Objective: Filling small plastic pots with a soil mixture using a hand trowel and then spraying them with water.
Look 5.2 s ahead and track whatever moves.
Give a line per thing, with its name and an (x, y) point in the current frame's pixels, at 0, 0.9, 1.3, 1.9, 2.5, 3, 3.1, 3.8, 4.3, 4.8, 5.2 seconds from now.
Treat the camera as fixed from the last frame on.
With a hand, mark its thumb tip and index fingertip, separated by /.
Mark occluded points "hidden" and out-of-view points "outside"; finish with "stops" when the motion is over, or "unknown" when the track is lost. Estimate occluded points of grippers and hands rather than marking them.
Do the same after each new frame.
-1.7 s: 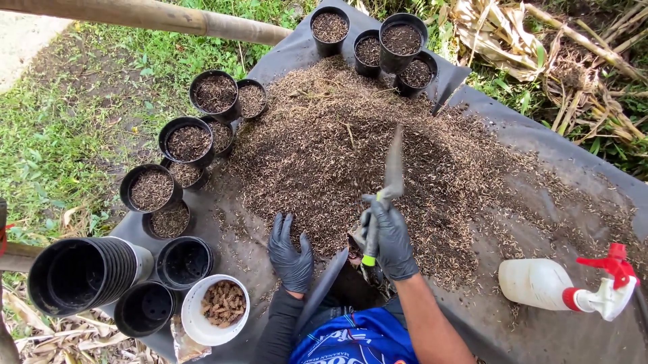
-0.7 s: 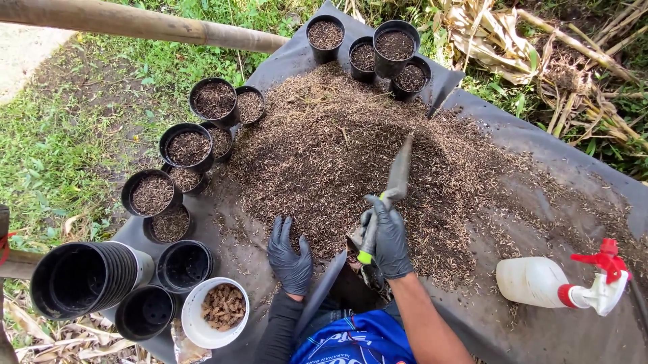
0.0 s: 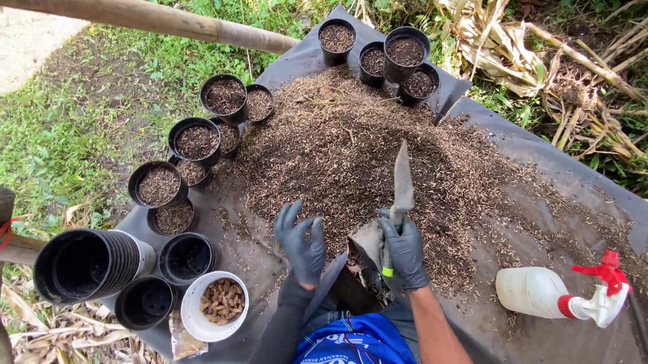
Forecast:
hand trowel with grey and green handle: (400, 205) (391, 205) stops
left hand: (316, 215)/(314, 209) (341, 115)/(342, 106) (331, 126)/(353, 114) (321, 73)/(322, 76) (309, 64)/(317, 69) (360, 135)/(363, 123) (357, 126)/(360, 120) (351, 68)/(356, 59) (345, 132)/(339, 123) (347, 117)/(346, 113) (334, 94)/(331, 82)
right hand: (378, 217)/(378, 218) (373, 222)/(382, 226) (372, 221)/(382, 226) (373, 221)/(379, 228) (374, 221)/(378, 224) (371, 223)/(380, 228) (370, 223)/(379, 229) (373, 220)/(378, 224) (371, 222)/(379, 229) stops

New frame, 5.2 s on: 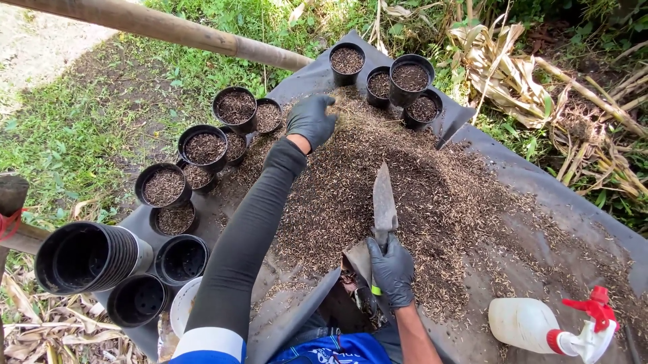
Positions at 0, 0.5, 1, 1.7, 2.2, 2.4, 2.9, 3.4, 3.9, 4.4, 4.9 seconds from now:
clump of dry roots: (348, 116) (352, 116) (361, 109) (359, 73) (348, 130) (348, 130) (348, 130) (354, 112) (346, 125) (342, 125) (339, 127)
left hand: (340, 112)/(338, 101) (344, 131)/(346, 106) (342, 110)/(346, 95) (342, 48)/(351, 28) (324, 124)/(321, 108) (319, 112)/(328, 96) (342, 137)/(347, 106) (340, 115)/(346, 102) (331, 111)/(320, 120) (320, 122)/(319, 118) (313, 147)/(309, 143)

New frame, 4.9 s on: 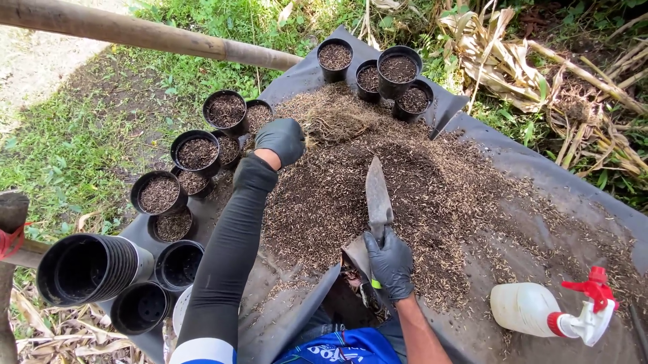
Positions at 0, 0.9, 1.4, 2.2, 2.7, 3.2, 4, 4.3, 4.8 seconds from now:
hand trowel with grey and green handle: (380, 216) (377, 216) (379, 214) (390, 216) (390, 217) (446, 255) (401, 263) (384, 225) (416, 268)
left hand: (305, 145)/(302, 142) (311, 109)/(307, 86) (336, 145)/(317, 113) (303, 137)/(305, 124) (330, 163)/(326, 145) (289, 219)/(272, 205) stops
right hand: (364, 235)/(375, 244) (365, 235)/(374, 241) (366, 233)/(375, 240) (371, 232)/(376, 232) (376, 232)/(383, 236) (415, 259)/(411, 252) (375, 256)/(364, 264) (359, 223)/(350, 230) (389, 255)/(380, 256)

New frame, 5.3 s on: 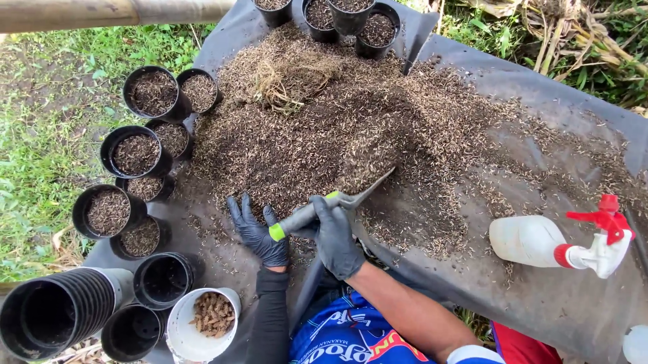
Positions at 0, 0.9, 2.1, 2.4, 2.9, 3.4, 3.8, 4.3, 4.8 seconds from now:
hand trowel with grey and green handle: (342, 200) (353, 177) (301, 237) (297, 215) (321, 155) (397, 178) (385, 185) (385, 180) (382, 180)
left hand: (268, 207)/(247, 194) (261, 208)/(242, 195) (222, 239)/(214, 218) (232, 230)/(223, 212) (242, 222)/(229, 209) (258, 193)/(228, 190) (250, 168)/(224, 166) (324, 118)/(301, 95) (279, 171)/(246, 157)
right hand: (312, 194)/(302, 206) (338, 201)/(353, 193) (311, 247)/(314, 229) (308, 223)/(313, 203) (329, 171)/(332, 174) (387, 192)/(394, 209) (380, 200)/(395, 211) (391, 197)/(394, 205) (390, 198)/(393, 205)

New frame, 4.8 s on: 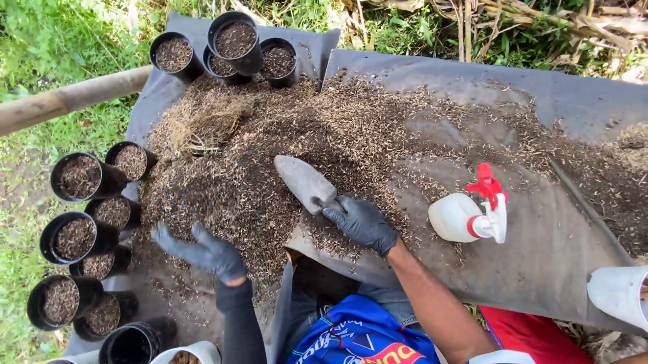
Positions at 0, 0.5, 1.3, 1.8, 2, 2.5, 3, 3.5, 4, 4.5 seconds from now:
left hand: (207, 216)/(171, 213) (205, 230)/(183, 233) (173, 200)/(156, 176) (170, 224)/(156, 225) (163, 213)/(154, 206) (205, 190)/(184, 169) (224, 243)/(197, 247) (197, 228)/(178, 229) (169, 178)/(131, 168) (201, 259)/(190, 253)

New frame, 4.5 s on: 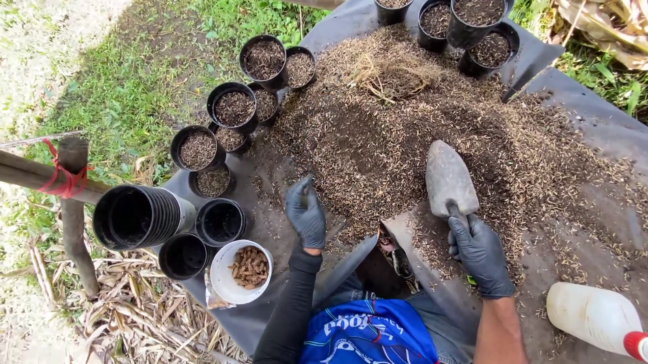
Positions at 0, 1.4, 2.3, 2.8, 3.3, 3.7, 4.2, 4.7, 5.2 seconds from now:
left hand: (313, 186)/(310, 176) (334, 184)/(332, 177) (348, 194)/(346, 191) (363, 236)/(368, 233) (353, 211)/(349, 213) (375, 245)/(374, 242) (328, 184)/(324, 177) (362, 226)/(351, 213) (346, 236)/(343, 226)

